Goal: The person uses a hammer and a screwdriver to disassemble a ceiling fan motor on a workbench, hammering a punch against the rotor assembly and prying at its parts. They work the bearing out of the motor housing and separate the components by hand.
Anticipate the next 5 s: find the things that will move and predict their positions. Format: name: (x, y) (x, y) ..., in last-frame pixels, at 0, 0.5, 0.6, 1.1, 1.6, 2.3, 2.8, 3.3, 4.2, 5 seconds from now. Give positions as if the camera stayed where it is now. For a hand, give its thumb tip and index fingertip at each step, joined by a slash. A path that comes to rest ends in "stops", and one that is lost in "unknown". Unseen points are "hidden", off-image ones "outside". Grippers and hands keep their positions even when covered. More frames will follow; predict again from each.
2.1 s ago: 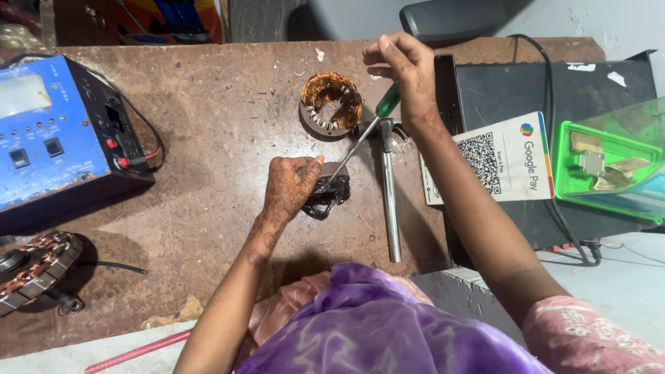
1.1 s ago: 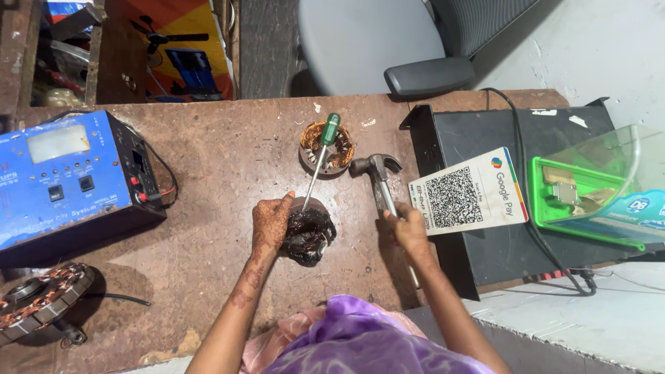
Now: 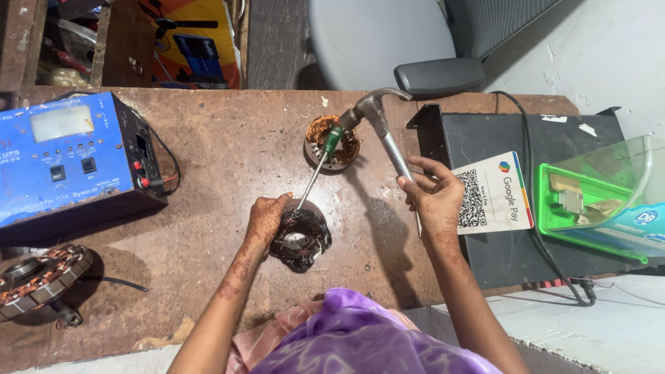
green-handled screwdriver: (321, 164) (313, 163) (310, 155) (336, 174) (344, 183) (353, 194) (382, 189) (372, 180) (335, 168) (363, 152)
steel claw hammer: (397, 158) (401, 178) (401, 184) (394, 197) (383, 209) stops
stator with burnt black windings: (300, 235) (298, 238) (299, 231) (309, 238) (309, 238) (313, 206) (314, 196) (314, 198) (317, 200) (323, 207)
left hand: (291, 193)/(291, 214) (281, 201)/(289, 213) (280, 196)/(286, 212) (294, 212)/(296, 212) (297, 216)/(295, 216) (301, 180)/(298, 181) (299, 173)/(295, 172) (299, 175)/(297, 175) (311, 173)/(307, 176) (326, 181)/(318, 178)
right hand: (397, 182)/(410, 161) (409, 178)/(403, 170) (407, 182)/(402, 175) (395, 213)/(408, 195) (387, 213)/(394, 199) (358, 204)/(361, 189) (402, 195)/(394, 176) (393, 178)/(385, 164) (352, 102)/(338, 121) (381, 98)/(380, 103)

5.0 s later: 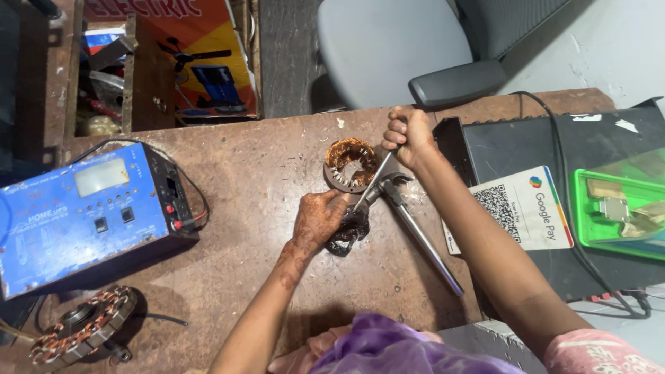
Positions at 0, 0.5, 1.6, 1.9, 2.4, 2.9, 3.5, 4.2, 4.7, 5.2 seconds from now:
green-handled screwdriver: (383, 164) (384, 196) (393, 218) (389, 188) (387, 183) (380, 197) (397, 221) (362, 200) (363, 218) (391, 216)
stator with burnt black windings: (347, 224) (347, 231) (345, 231) (345, 230) (347, 231) (339, 226) (337, 214) (322, 203) (319, 212) (320, 217)
left hand: (348, 198)/(340, 195) (346, 217)/(343, 212) (341, 215)/(334, 222) (342, 213)/(335, 220) (338, 213)/(337, 219) (321, 203)/(319, 218) (320, 186)/(319, 198) (295, 186)/(301, 200) (290, 187)/(298, 182) (298, 194)/(306, 205)
right hand: (398, 109)/(397, 114) (411, 126)/(404, 147) (435, 158)/(430, 184) (409, 118)/(417, 137) (393, 127)/(402, 135) (426, 130)/(420, 160) (435, 197)/(429, 216) (369, 181)/(370, 174) (362, 212)/(369, 181) (401, 193)/(407, 186)

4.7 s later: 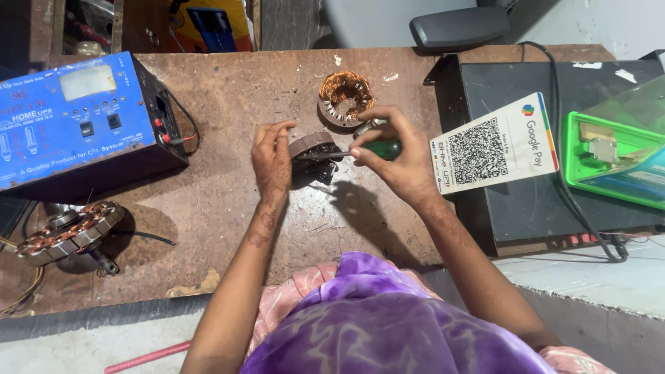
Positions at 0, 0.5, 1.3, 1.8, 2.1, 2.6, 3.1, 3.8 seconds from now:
green-handled screwdriver: (355, 153) (384, 152) (348, 149) (376, 136) (371, 140) (428, 166) (394, 178) (388, 148)
stator with burnt black windings: (313, 158) (313, 165) (324, 167) (337, 174) (335, 176) (319, 191) (326, 182) (323, 163)
left hand: (284, 129)/(293, 127) (292, 139)/(300, 153) (297, 140)/(305, 156) (316, 151)/(319, 159) (313, 157)/(316, 168) (292, 175)/(305, 179) (302, 159)/(309, 168) (294, 141)/(305, 149)
right hand: (355, 147)/(364, 115) (395, 128)/(401, 121) (383, 98)/(359, 132) (405, 64)/(413, 95) (382, 84)/(395, 101) (480, 104)/(466, 148) (425, 149)/(414, 184) (443, 96)/(426, 145)

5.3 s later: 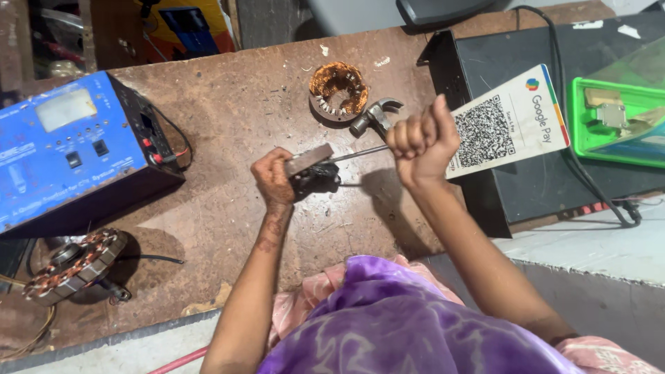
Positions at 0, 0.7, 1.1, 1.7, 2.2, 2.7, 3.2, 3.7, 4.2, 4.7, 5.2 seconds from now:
green-handled screwdriver: (382, 148) (382, 139) (359, 162) (346, 195) (351, 190) (389, 147) (378, 158) (348, 162) (365, 139) (353, 165) (362, 141)
stator with burnt black windings: (313, 170) (325, 179) (327, 177) (320, 172) (318, 161) (311, 164) (318, 167) (319, 169) (324, 183) (323, 180) (318, 183)
left hand: (281, 157)/(293, 160) (305, 161)/(316, 167) (300, 156)/(313, 160) (287, 155)/(300, 158) (281, 148)/(298, 149) (281, 139)/(291, 147) (298, 133)/(309, 143) (305, 131)/(305, 145) (314, 155)/(310, 169) (312, 145)/(306, 165) (302, 156)/(302, 169)
right hand: (444, 94)/(433, 142) (406, 75)/(416, 115) (389, 101)/(399, 139) (347, 206)/(363, 219) (346, 197)/(364, 215) (462, 96)/(449, 149) (441, 119)/(430, 166) (376, 163)/(390, 189) (395, 62)/(413, 102) (398, 163)/(395, 190) (399, 76)/(415, 115)

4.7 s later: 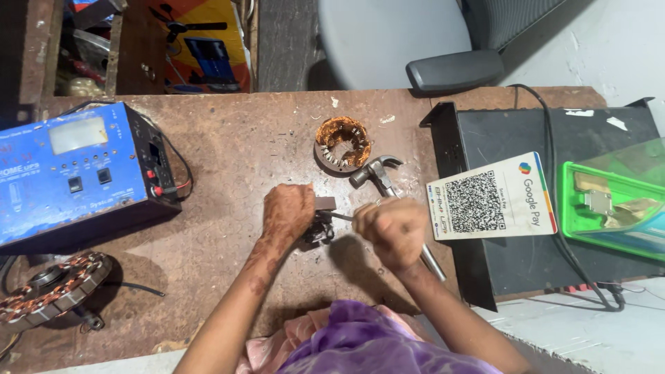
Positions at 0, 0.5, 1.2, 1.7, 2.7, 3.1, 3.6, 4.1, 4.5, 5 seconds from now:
green-handled screwdriver: (349, 218) (361, 193) (357, 183) (355, 187) (384, 199) (347, 201) (361, 165) (357, 141) (395, 204) hidden
stator with burnt black windings: (318, 220) (313, 224) (310, 220) (307, 222) (316, 212) (319, 204) (324, 208) (325, 202) (316, 221) (315, 217)
left hand: (312, 186)/(304, 204) (301, 195)/(299, 207) (299, 190)/(296, 202) (298, 190)/(294, 204) (306, 177)/(309, 188) (312, 171)/(306, 185) (321, 172)/(316, 184) (317, 169)/(312, 185) (311, 219)/(313, 221) (321, 226)/(322, 220)
right hand: (392, 224)/(387, 247) (402, 138)/(414, 176) (390, 115)/(409, 154) (393, 121)/(409, 159) (459, 144)/(451, 190) (391, 173)/(401, 208) (382, 87)/(412, 121) (362, 73)/(389, 93) (424, 138)/(438, 173) (342, 213)/(353, 224)

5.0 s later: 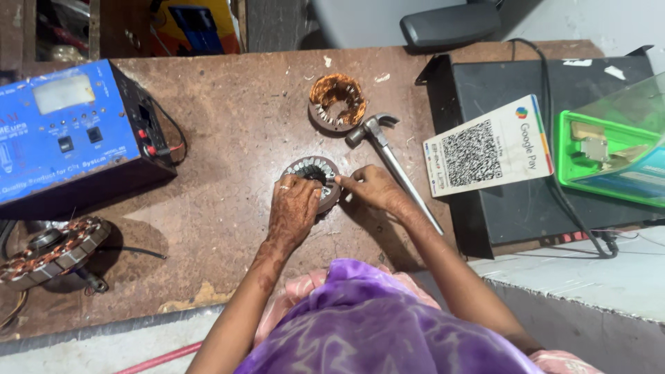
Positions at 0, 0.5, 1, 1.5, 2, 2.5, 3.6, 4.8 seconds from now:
green-handled screwdriver: hidden hidden hidden hidden (386, 158) (380, 160) (386, 163) (400, 171)
stator with burnt black windings: (312, 184) (311, 184) (312, 185) (327, 196) (291, 178) (311, 135) (319, 125) (324, 181)
stator with copper windings: (337, 103) (337, 103) (337, 103) (337, 103) (337, 103) (335, 108) hidden (326, 139)
left hand: (318, 192)/(320, 188) (334, 216)/(298, 152) (333, 213)/(324, 166) (342, 230)/(341, 179) (312, 186)/(271, 157) (338, 163)/(303, 116) (350, 155)/(319, 110) (312, 166)/(301, 126)
right hand: (339, 181)/(351, 192) (326, 176)/(340, 179) (326, 172)/(331, 174) (349, 165)/(351, 178) (360, 106)/(367, 94) (345, 118)/(354, 116) (345, 130)/(340, 117) (371, 133)/(361, 128)

